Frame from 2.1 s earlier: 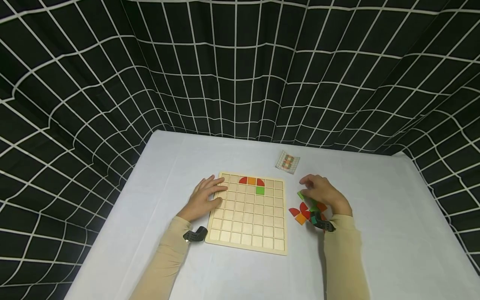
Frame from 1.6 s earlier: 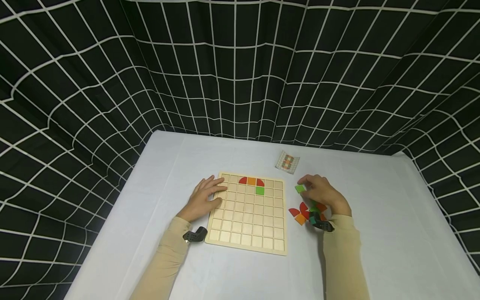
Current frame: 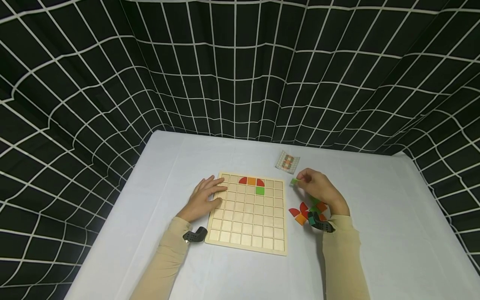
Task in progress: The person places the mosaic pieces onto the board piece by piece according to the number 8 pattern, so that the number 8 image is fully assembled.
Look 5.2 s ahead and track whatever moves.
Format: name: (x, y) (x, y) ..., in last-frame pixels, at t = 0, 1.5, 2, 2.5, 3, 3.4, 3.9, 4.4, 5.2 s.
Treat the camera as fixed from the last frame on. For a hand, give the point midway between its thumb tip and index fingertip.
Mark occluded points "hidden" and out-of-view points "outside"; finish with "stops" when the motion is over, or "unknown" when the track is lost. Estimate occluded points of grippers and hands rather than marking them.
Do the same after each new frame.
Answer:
green square tile: (295, 182) (289, 175) (283, 171) (258, 171) (244, 176) (243, 180) (241, 186) stops
right hand: (302, 182) (298, 175) (290, 171) (265, 170) (251, 175) (249, 179) (246, 184) stops

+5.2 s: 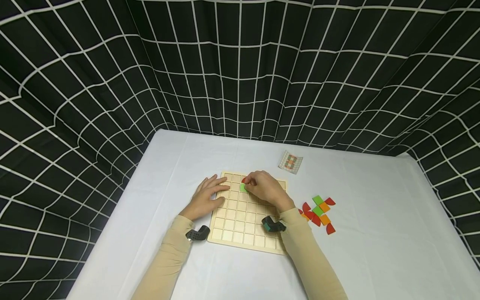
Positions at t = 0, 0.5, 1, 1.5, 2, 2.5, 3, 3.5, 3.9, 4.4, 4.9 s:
right hand: (249, 186) (250, 187) (251, 186) (253, 185) (262, 183) (277, 175) (298, 171) (318, 182) (329, 190) (337, 196) (333, 201)

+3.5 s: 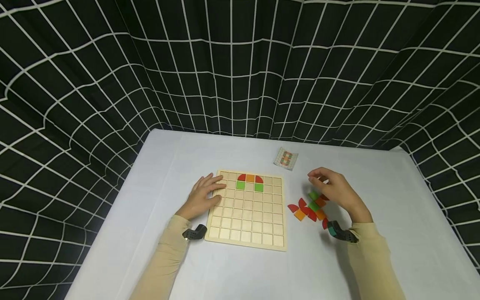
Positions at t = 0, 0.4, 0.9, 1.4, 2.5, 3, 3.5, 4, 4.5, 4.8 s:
red quarter-circle tile: (324, 197) (324, 197) (324, 197) (326, 196) (330, 194) (321, 187) (306, 181) (287, 180) (273, 179) (269, 180)
right hand: (313, 178) (323, 185) (331, 192) (328, 196) (333, 197) (327, 188) (312, 180) (295, 180) (282, 181) (277, 182)

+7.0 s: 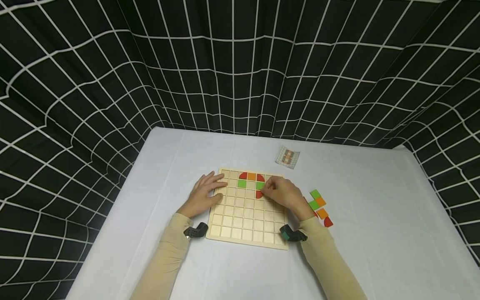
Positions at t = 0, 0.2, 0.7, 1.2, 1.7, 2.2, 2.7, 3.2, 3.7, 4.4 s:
red quarter-circle tile: (295, 207) (295, 207) (295, 207) (295, 207) (295, 207) (294, 206) (295, 188) (297, 189) (294, 186) (286, 179)
right hand: (268, 191) (268, 191) (283, 179) (306, 177) (303, 193) (298, 205) (297, 192) (301, 192) (297, 188) (294, 179)

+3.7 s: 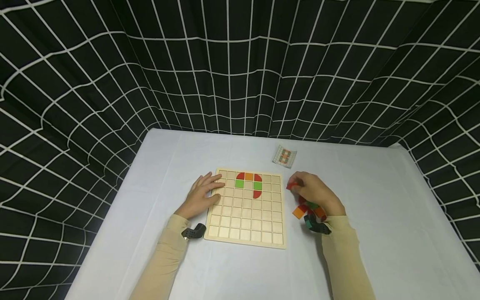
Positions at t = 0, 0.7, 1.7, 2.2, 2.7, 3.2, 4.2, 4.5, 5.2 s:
red quarter-circle tile: (291, 186) (283, 178) (263, 170) (249, 174) (241, 185) (239, 192) stops
right hand: (294, 187) (291, 179) (269, 169) (254, 172) (243, 183) (240, 188) (242, 191) (243, 189) (256, 170)

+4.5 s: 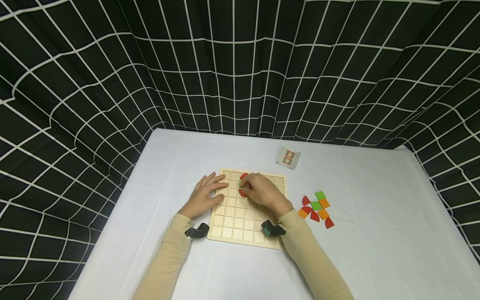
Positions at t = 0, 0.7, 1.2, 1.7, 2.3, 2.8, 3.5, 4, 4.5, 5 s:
orange square tile: (324, 203) (324, 203) (324, 203) (324, 203) (324, 203) (323, 203) (319, 200) (311, 184) (297, 172) (283, 169)
right hand: (247, 189) (260, 171) (291, 174) (317, 184) (335, 199) (329, 206) (324, 201) (318, 184) (304, 172) (292, 168)

